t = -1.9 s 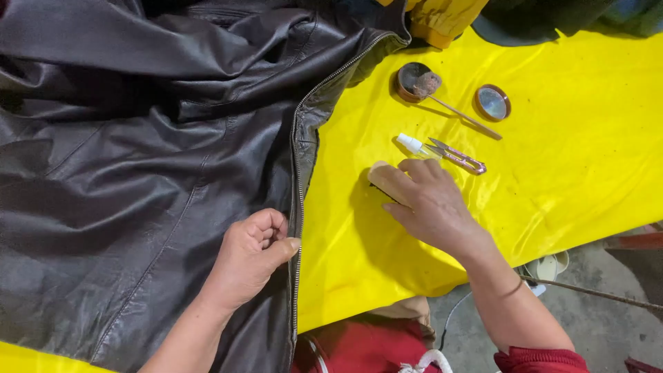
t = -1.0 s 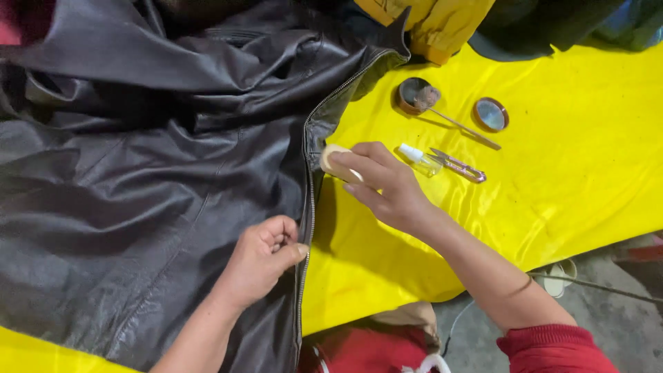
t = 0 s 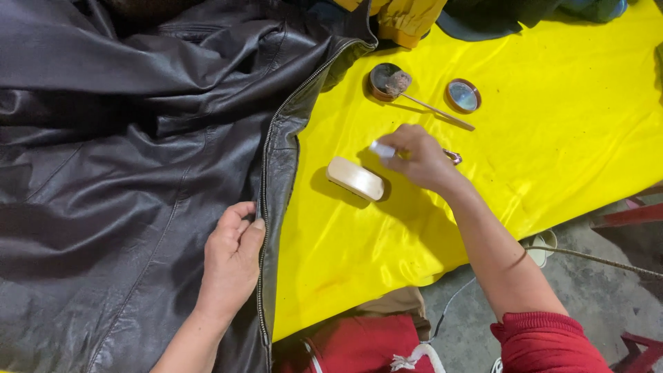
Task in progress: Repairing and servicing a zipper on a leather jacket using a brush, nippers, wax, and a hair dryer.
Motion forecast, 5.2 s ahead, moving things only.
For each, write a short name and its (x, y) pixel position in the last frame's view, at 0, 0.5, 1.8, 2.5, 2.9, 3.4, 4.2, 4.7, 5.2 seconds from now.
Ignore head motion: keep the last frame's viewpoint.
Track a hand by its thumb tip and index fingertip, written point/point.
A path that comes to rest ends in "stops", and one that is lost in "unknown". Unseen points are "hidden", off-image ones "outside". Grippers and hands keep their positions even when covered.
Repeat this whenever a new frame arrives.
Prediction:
dark leather jacket: (140, 176) (139, 180) (128, 188) (127, 186) (146, 169) (143, 173) (140, 175) (142, 174) (143, 169)
wooden brush: (355, 180) (355, 180) (355, 180) (355, 180) (355, 180) (331, 168) (298, 154) (298, 176) (302, 178)
small clear spray bottle: (387, 152) (326, 202) (371, 152) (382, 165) stops
left hand: (261, 222)/(263, 213) (277, 240)/(274, 222) (280, 236)/(275, 224) (280, 242)/(278, 223) (278, 237)/(276, 226) (279, 238)/(275, 231) (279, 245)/(278, 235) (287, 244)/(282, 230) (270, 233)/(271, 228)
right hand: (383, 158)/(377, 147) (318, 212)/(295, 189) (360, 157)/(354, 139) (283, 197)/(262, 160) (313, 149)/(310, 114) (325, 188)/(312, 154) (297, 177)/(283, 148) (288, 214)/(284, 172) (283, 212)/(284, 156)

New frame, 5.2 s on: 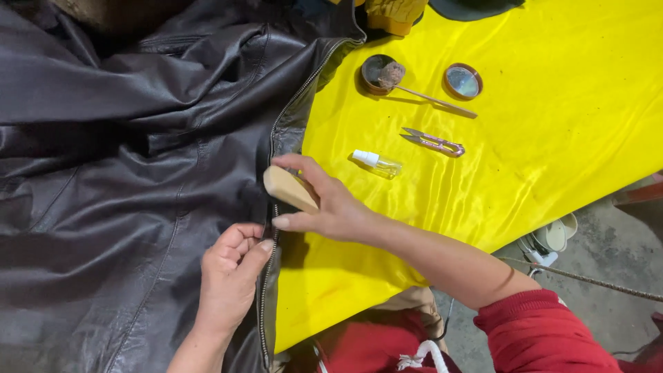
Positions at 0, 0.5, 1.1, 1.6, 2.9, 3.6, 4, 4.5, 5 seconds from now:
dark leather jacket: (135, 189) (135, 184) (132, 189) (134, 197) (150, 183) (148, 179) (152, 167) stops
wooden brush: (290, 189) (284, 228) (385, 142) (394, 147) stops
pink thread nippers: (434, 143) (434, 143) (434, 143) (434, 143) (420, 136) (446, 122) (281, 230) (274, 225) (294, 203)
left hand: (269, 242)/(270, 236) (269, 243)/(272, 233) (258, 233)/(266, 223) (260, 245)/(268, 230) (276, 240)/(276, 234) (276, 241)/(274, 231) (269, 245)/(267, 237) (270, 241)/(267, 231) (280, 247)/(273, 235)
right hand: (278, 222)/(275, 164) (283, 252)/(262, 212) (371, 150)/(375, 120) (277, 213)/(267, 201) (426, 149)/(412, 156) (453, 133)/(459, 129) (291, 241)/(271, 216) (286, 232)/(268, 204) (271, 215)/(286, 210)

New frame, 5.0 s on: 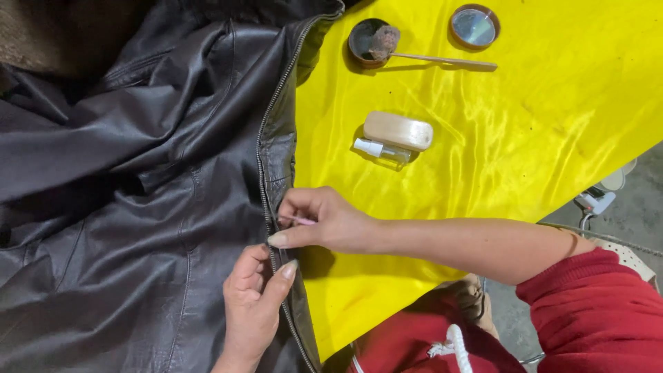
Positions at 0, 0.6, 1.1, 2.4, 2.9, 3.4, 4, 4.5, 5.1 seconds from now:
dark leather jacket: (143, 211) (141, 215) (135, 225) (132, 220) (135, 222) (135, 222) (137, 216) (143, 211) (134, 223)
pink thread nippers: (296, 220) (304, 227) (272, 252) (287, 189) (273, 222) (278, 227) (282, 184) (291, 176) (271, 220)
left hand: (292, 266)/(283, 254) (273, 257)/(280, 270) (264, 257)/(271, 261) (266, 236)/(254, 217) (269, 239)/(248, 219) (271, 242)/(247, 220) (273, 228)/(260, 208) (269, 227)/(262, 211) (254, 231)/(260, 230)
right hand: (273, 242)/(288, 231) (275, 244)/(290, 244) (285, 252)/(266, 230) (272, 227)/(278, 197) (278, 230)/(257, 193) (281, 237)/(269, 217) (269, 211)/(274, 191) (271, 213)/(282, 186) (276, 233)/(266, 206)

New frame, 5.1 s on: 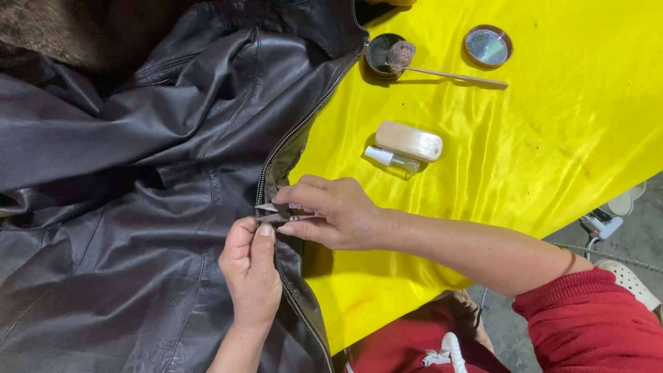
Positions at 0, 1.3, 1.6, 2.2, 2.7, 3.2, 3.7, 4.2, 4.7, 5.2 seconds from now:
dark leather jacket: (153, 211) (177, 184) (179, 187) (159, 200) (161, 197) (173, 185) stops
pink thread nippers: (285, 212) (291, 162) (297, 160) (304, 201) (310, 168) (302, 156) (303, 160) (299, 191) (314, 163) (303, 157)
left hand: (263, 227)/(269, 227) (276, 202)/(263, 188) (283, 207)/(278, 189) (292, 219)/(272, 193) (299, 222)/(273, 185) (286, 199)/(283, 192) (280, 202)/(276, 191) (275, 206)/(273, 200) (285, 206)/(280, 194) (281, 203)/(276, 177)
right hand: (285, 230)/(277, 203) (289, 203)/(290, 178) (291, 198)/(294, 175) (302, 219)/(291, 198) (293, 191)/(307, 176) (295, 186)/(303, 176) (293, 193)/(298, 183) (299, 204)/(298, 185) (293, 183)/(314, 174) (291, 182)/(303, 177)

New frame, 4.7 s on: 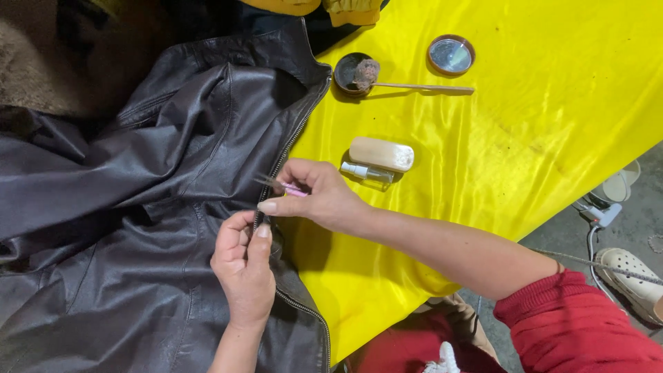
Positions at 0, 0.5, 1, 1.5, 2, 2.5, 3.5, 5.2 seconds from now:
dark leather jacket: (147, 226) (149, 223) (148, 227) (150, 227) (151, 223) (152, 223) (150, 237) (137, 279)
pink thread nippers: (284, 186) (279, 180) (271, 208) (261, 212) (286, 177) (281, 180) (282, 183) (370, 190)
left hand: (263, 229)/(258, 218) (257, 227)/(251, 203) (245, 227)/(250, 229) (250, 227)/(253, 233) (259, 228)/(261, 231) (254, 225)/(259, 216) (289, 252)/(272, 198) unknown
right hand: (264, 208)/(285, 197) (266, 206)/(277, 200) (256, 225)/(264, 219) (268, 221)/(271, 209) (268, 198)/(283, 193) (263, 206)/(275, 202) (258, 186)/(282, 175) (396, 180)/(384, 155)

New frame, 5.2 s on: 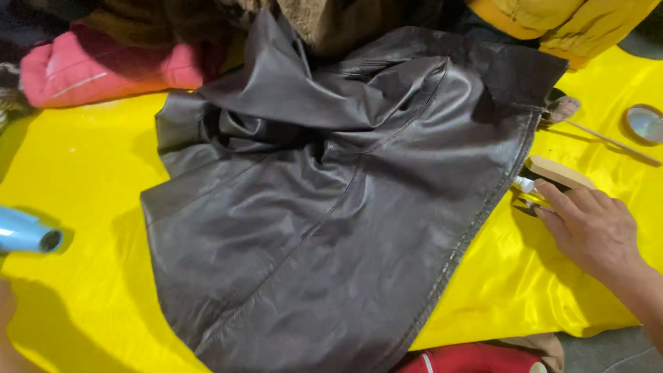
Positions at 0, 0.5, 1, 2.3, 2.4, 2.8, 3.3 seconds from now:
pink thread nippers: (534, 208) (546, 211) outside stops
blue hair dryer: (21, 231) (21, 231) hidden outside (662, 261) (613, 265) outside
right hand: (542, 212)/(542, 186) (553, 215)/(555, 182) (479, 360)/(457, 305) (610, 358)/(593, 298) (613, 362)/(593, 301) outside/(571, 314) (638, 317)/(619, 263)

